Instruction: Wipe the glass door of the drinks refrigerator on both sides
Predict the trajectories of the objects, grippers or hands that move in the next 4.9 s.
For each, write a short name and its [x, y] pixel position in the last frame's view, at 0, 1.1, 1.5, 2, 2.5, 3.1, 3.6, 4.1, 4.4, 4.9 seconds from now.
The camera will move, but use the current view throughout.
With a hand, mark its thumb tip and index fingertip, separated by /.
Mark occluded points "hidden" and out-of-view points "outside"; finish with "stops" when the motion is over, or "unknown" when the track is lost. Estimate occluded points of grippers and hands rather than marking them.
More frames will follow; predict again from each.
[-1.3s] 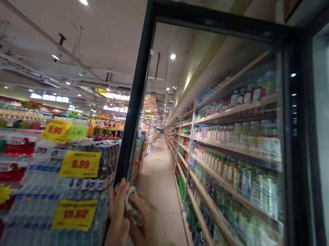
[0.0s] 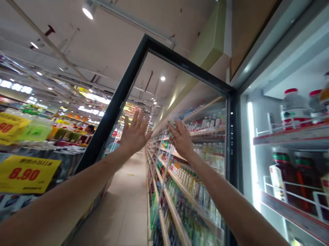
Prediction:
black-framed glass refrigerator door: [170, 167] [168, 178] [170, 187] [168, 190] [170, 185] [173, 178] [175, 181] [175, 180] [177, 183] [175, 180]
crumpled whitish cleaning cloth: [174, 130] [165, 120] [183, 142] [203, 155] [177, 164] [173, 149] [141, 148] [143, 155] [140, 141] [146, 141]
left hand: [152, 130]/[149, 117] [133, 141]/[137, 128] [139, 149]/[140, 136] [143, 159]/[140, 144] [175, 166]/[173, 154] [172, 154]/[174, 143] [147, 159]/[149, 148] [144, 159]/[145, 148] [148, 150]/[148, 139] [151, 147]/[151, 136]
right hand: [179, 135]/[177, 124] [166, 127]/[165, 115] [180, 147]/[181, 135] [190, 161]/[194, 149] [187, 172]/[193, 158] [187, 173]/[193, 161] [182, 173]/[189, 161] stops

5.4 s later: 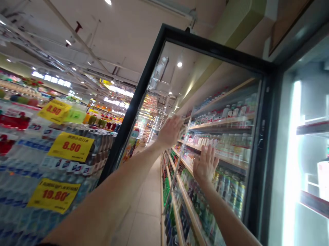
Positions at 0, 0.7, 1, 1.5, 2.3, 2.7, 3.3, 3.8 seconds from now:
crumpled whitish cleaning cloth: [179, 127] [170, 120] [176, 136] [160, 133] [174, 156] [181, 157] [174, 130] [192, 138]
left hand: [179, 129]/[181, 120] [177, 129]/[178, 119] [177, 143]/[181, 134] [162, 140]/[165, 129] [170, 156]/[177, 146] [177, 152]/[183, 142] [180, 138]/[182, 126] [191, 140]/[194, 131]

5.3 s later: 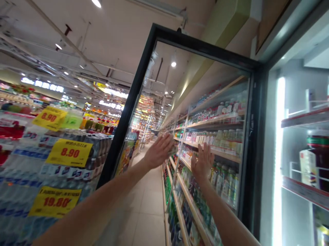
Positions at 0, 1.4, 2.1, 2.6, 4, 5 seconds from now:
crumpled whitish cleaning cloth: [172, 147] [178, 137] [169, 143] [222, 138] [204, 127] [185, 140]
left hand: [168, 148]/[173, 138] [179, 145]/[181, 133] [168, 157]/[167, 138] [166, 155]/[164, 139] [152, 152]/[152, 137] [152, 151]/[152, 137]
right hand: [194, 155]/[199, 145] [196, 156]/[199, 145] [170, 146]/[174, 134] [212, 138]/[217, 131] [200, 134]/[201, 124] [191, 146]/[188, 137]

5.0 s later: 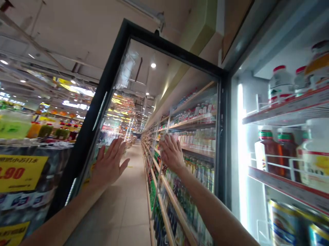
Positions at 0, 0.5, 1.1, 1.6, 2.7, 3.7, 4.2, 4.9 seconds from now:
crumpled whitish cleaning cloth: [164, 141] [183, 145] [185, 154] [162, 165] [196, 169] [205, 172] [166, 170] [207, 185]
right hand: [171, 147]/[168, 138] [181, 153]/[181, 143] [177, 160]/[181, 149] [162, 178]/[161, 166] [182, 176]/[186, 165] [196, 176]/[201, 165] [168, 183]/[166, 171] [196, 187]/[202, 176]

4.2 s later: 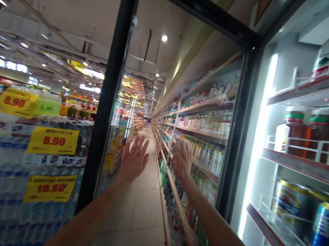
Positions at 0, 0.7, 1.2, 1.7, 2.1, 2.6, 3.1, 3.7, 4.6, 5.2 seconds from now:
crumpled whitish cleaning cloth: [179, 146] [217, 162] [200, 159] [166, 160] [169, 153] [193, 141] [205, 127] [206, 129] [177, 125] [192, 133]
right hand: [180, 157]/[179, 147] [205, 163]/[212, 154] [193, 165]/[197, 155] [173, 167]/[171, 156] [176, 161]/[176, 150] [195, 149]/[198, 138] [196, 135]/[201, 125] [201, 137]/[206, 126] [178, 134]/[177, 123] [187, 141]/[189, 131]

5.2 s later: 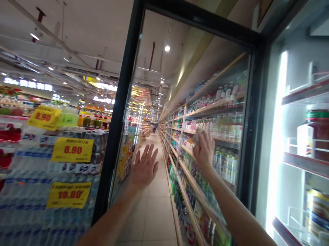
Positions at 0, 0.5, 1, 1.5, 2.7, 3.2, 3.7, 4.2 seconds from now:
crumpled whitish cleaning cloth: [200, 137] [217, 147] [193, 150] [178, 157] [185, 149] [188, 148] [194, 139] [221, 133]
right hand: [196, 146]/[197, 135] [205, 154]/[211, 144] [190, 160]/[191, 149] [185, 164]/[183, 153] [187, 157]/[183, 147] [194, 153]/[191, 143] [195, 145]/[193, 134] [211, 140]/[217, 130]

